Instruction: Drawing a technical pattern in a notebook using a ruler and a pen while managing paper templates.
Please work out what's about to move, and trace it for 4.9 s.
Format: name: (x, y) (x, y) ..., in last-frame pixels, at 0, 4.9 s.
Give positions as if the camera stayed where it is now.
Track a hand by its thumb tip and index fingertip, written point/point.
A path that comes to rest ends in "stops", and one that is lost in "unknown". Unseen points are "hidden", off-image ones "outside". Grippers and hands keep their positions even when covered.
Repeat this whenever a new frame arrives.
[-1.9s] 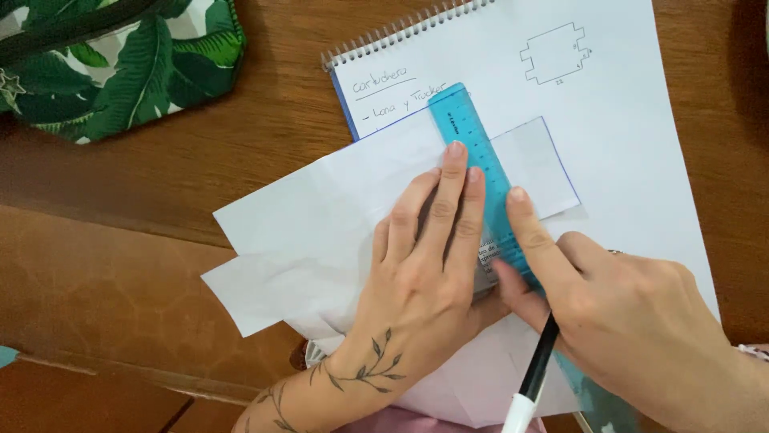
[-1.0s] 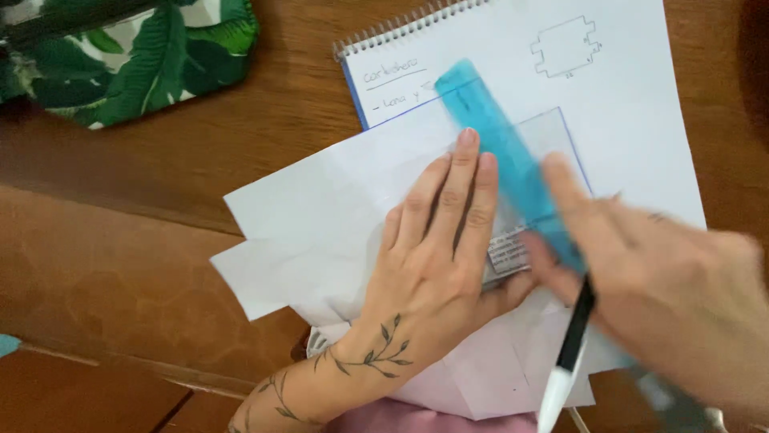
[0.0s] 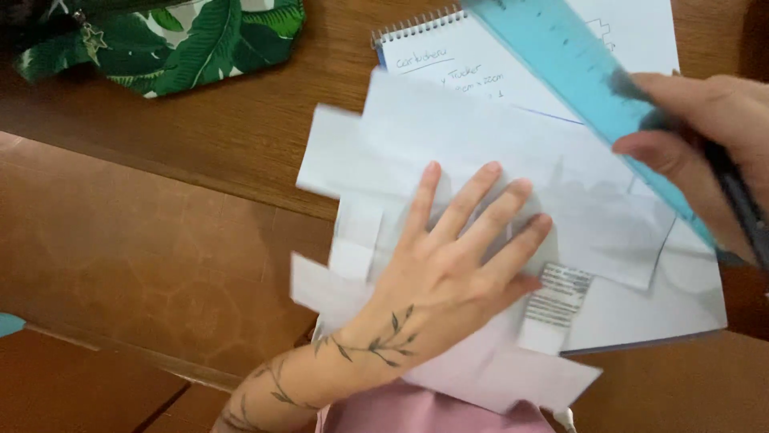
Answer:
blue transparent ruler: (607, 102) (509, 187)
white paper template: (463, 241) (509, 168)
left hand: (538, 271)/(540, 224) (507, 303)/(510, 195)

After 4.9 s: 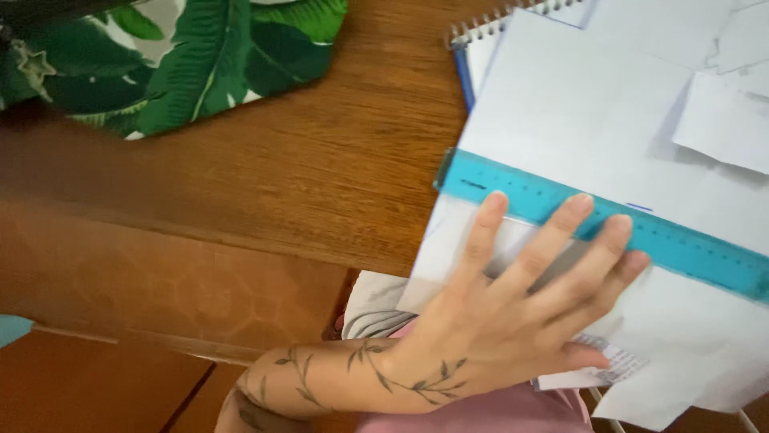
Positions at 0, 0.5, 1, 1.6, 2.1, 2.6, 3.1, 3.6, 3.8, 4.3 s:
blue transparent ruler: (625, 231) (615, 230) (574, 228) (614, 237) (594, 240) (535, 257) (521, 256) (567, 318) (543, 339) (491, 306)
white paper template: (625, 204) (621, 214) (637, 225) (613, 204) (588, 209) (561, 255) (563, 269) (551, 286) (523, 301) (445, 278)
left hand: (619, 369)/(642, 255) (606, 369)/(621, 253) (596, 365)/(608, 248) (615, 381)/(611, 260) (607, 383)/(615, 266) (576, 369)/(562, 278) (547, 329)/(545, 255) (589, 338)/(580, 306) (595, 335)/(645, 270) (549, 315)/(562, 258)

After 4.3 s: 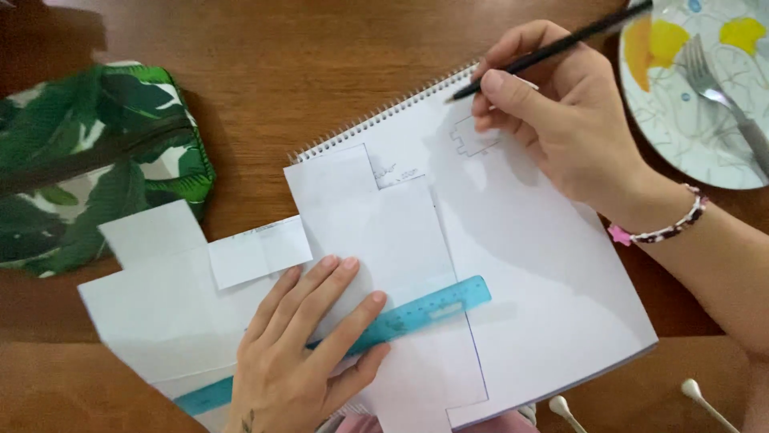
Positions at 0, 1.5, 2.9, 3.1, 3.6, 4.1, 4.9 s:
blue transparent ruler: (336, 345) (326, 307) (335, 309) stops
black pen with white cap: (565, 42) (526, 95) (515, 109) (512, 115) (517, 132) (520, 136) (523, 135)
white paper template: (294, 331) (270, 279) (274, 283) stops
left hand: (388, 342)/(380, 295) (362, 309)/(363, 272) stops
right hand: (488, 77)/(498, 62) (472, 118)/(475, 107) (458, 130)/(464, 124) (462, 136)/(467, 127) (467, 154)/(473, 146) (471, 156)/(477, 151) (468, 159)/(486, 145)

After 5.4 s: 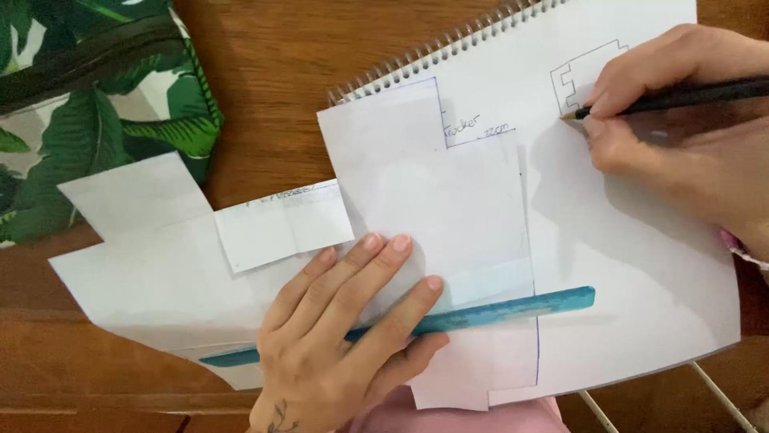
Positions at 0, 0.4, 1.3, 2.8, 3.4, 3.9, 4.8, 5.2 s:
blue transparent ruler: (400, 327) (403, 327) (401, 325) (405, 323) (404, 322) (409, 319) (430, 340) (404, 337)
black pen with white cap: (685, 99) (684, 99) (703, 41) (676, 46) (671, 71) (672, 78) outside outside
white paper template: (317, 289) (317, 288) (317, 287) (320, 282) (319, 281) (322, 279) (348, 292) (379, 316)
left hand: (443, 337)/(436, 282) (443, 333)/(437, 281) (443, 331)/(440, 279) (445, 328)/(441, 274) (446, 326)/(439, 273) (446, 326)/(442, 274) (469, 333)/(456, 291) (427, 316)/(419, 282)
right hand: (595, 120)/(604, 113) (592, 116)/(600, 109) (625, 52)/(645, 50) (592, 68)/(595, 56) (586, 96)/(596, 81) (587, 101)/(594, 93) outside/(723, 62) outside

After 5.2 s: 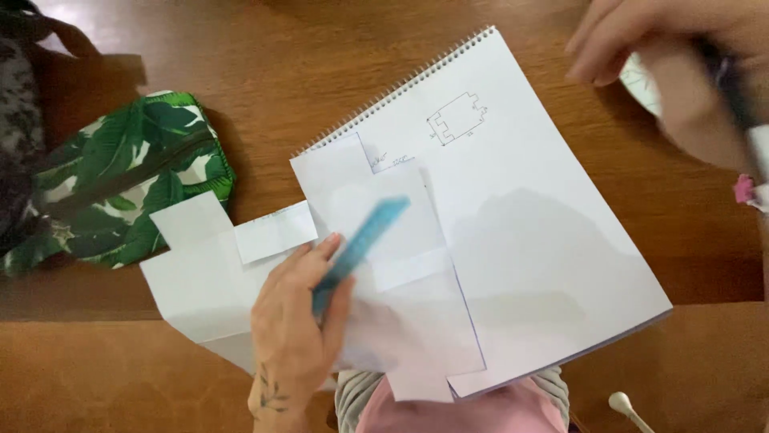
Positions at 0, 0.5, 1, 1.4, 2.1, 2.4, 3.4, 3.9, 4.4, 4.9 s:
blue transparent ruler: (327, 289) (327, 252) (299, 246) (249, 102) (334, 105) (322, 96) (303, 69) (316, 78) (326, 92) (317, 110)
black pen with white cap: (733, 96) (604, 232) (605, 240) (584, 260) (531, 263) (503, 290) (640, 256) (644, 210) (648, 158) (599, 138)
white paper template: (315, 279) (318, 289) (322, 292) (264, 184) (259, 180) (256, 169) (245, 166) stops
left hand: (345, 278)/(332, 252) (369, 214)/(292, 165) (323, 205)/(300, 176) (315, 58)/(314, 12) (410, 101)/(371, 74) (369, 93)/(362, 61) (393, 89)/(349, 39) (393, 89)/(326, 70) (408, 125)/(361, 67) (411, 127)/(379, 75)
right hand: (622, 7)/(583, 74) (573, 217)/(537, 189) (582, 230)/(547, 199) (563, 251)/(517, 202) (496, 222)/(485, 213) (459, 259)/(426, 239) (586, 238)/(542, 185) unknown

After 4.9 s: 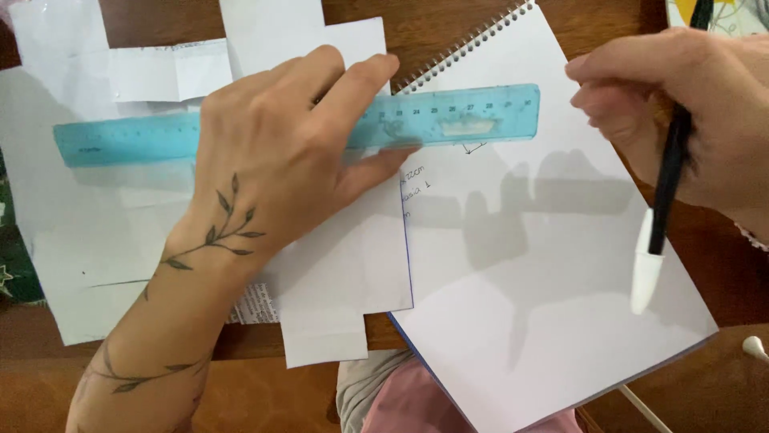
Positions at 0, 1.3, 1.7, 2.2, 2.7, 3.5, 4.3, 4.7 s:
blue transparent ruler: (298, 129) outside outside outside stops
black pen with white cap: (673, 156) (709, 104) (633, 136) (633, 151) (554, 309) (601, 228) (753, 144) outside
white paper template: (210, 186) (210, 186) (219, 199) (205, 202) (322, 243) (271, 192) outside (191, 48)
left hand: (422, 137)/(379, 69) (230, 62)/outside (172, 242)/(14, 196) (111, 263)/outside unknown
right hand: (593, 101)/(588, 59) (664, 2)/outside (631, 79)/(606, 14) (589, 90)/(582, 79) (490, 312)/(445, 286) (543, 198)/(532, 190) (672, 74)/(667, 78) outside

